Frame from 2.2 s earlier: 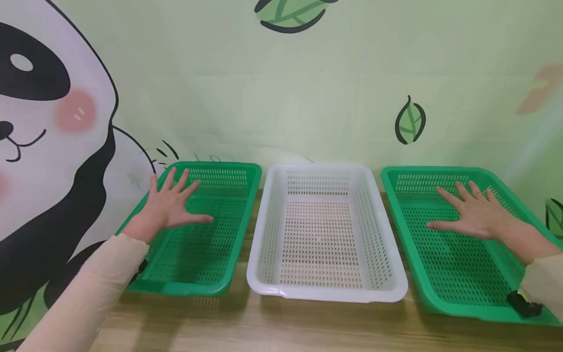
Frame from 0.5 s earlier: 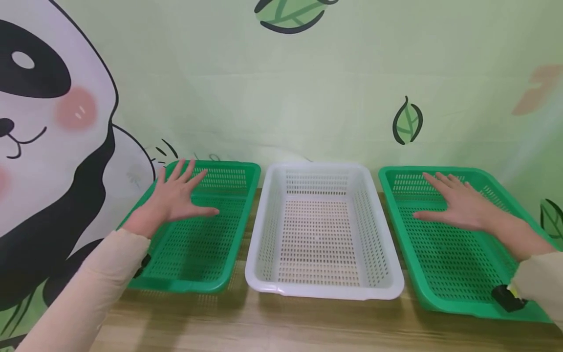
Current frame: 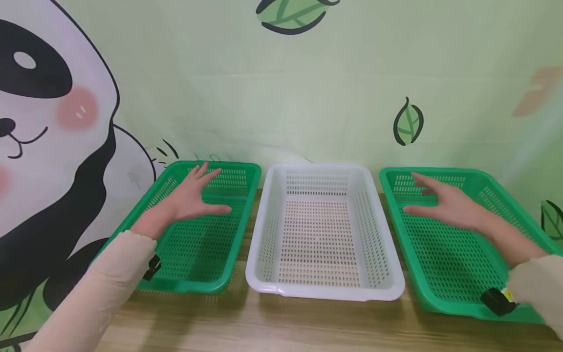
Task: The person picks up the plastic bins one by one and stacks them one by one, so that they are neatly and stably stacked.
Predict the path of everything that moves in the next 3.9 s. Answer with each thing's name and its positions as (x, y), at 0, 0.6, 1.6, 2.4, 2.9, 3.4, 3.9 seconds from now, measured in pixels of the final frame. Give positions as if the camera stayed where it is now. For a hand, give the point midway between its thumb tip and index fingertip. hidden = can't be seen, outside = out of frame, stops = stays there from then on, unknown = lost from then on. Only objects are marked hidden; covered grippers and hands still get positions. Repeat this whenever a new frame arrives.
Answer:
left hand: (226, 188) (236, 191) (257, 207) (264, 219) (261, 226) (259, 225) (252, 218)
right hand: (395, 190) (377, 199) (365, 210) (369, 216) (368, 225) (370, 223) (368, 219)

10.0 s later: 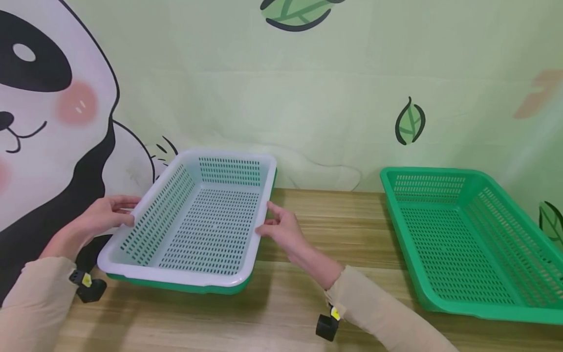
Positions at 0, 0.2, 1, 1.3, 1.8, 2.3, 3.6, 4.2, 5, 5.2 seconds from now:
white perforated plastic bin: (202, 219) (202, 218) (202, 220) (204, 223) (203, 223) (207, 224) (230, 221) (240, 222) (256, 222) (258, 223)
green perforated plastic bin: (203, 227) (203, 227) (203, 227) (203, 227) (203, 227) (207, 228) (230, 225) (239, 226) (255, 226) (257, 227)
left hand: (149, 209) (150, 208) (150, 208) (151, 211) (152, 211) (156, 212) (181, 210) (190, 212) (203, 214) (205, 214)
right hand: (260, 211) (259, 211) (258, 213) (259, 213) (254, 215) (261, 216) (285, 215) (295, 216) (310, 216) (312, 216)

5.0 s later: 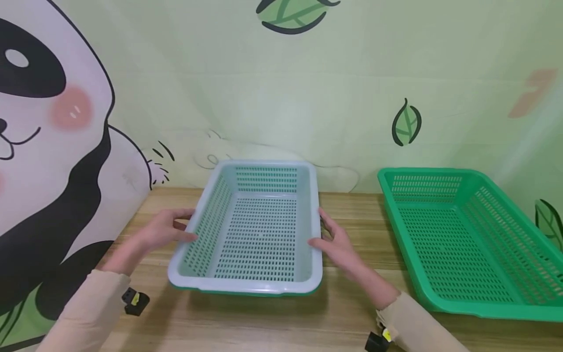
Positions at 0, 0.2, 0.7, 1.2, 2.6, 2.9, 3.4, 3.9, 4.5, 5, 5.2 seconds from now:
left hand: (202, 219) (204, 219) (203, 219) (213, 209) (362, 182) (382, 193) (392, 222) (395, 235) (397, 240) stops
right hand: (309, 219) (311, 219) (311, 219) (314, 218) (404, 190) (434, 188) (480, 198) (506, 213) (513, 220) stops

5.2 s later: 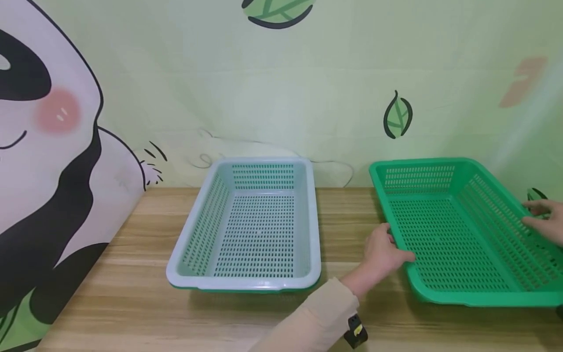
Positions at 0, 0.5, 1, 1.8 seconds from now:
green perforated plastic bin: (451, 230) (449, 225) (441, 220) (417, 212)
left hand: (392, 236) (390, 232) (378, 225) (350, 217)
right hand: (505, 207) (503, 203) (493, 199) (469, 191)

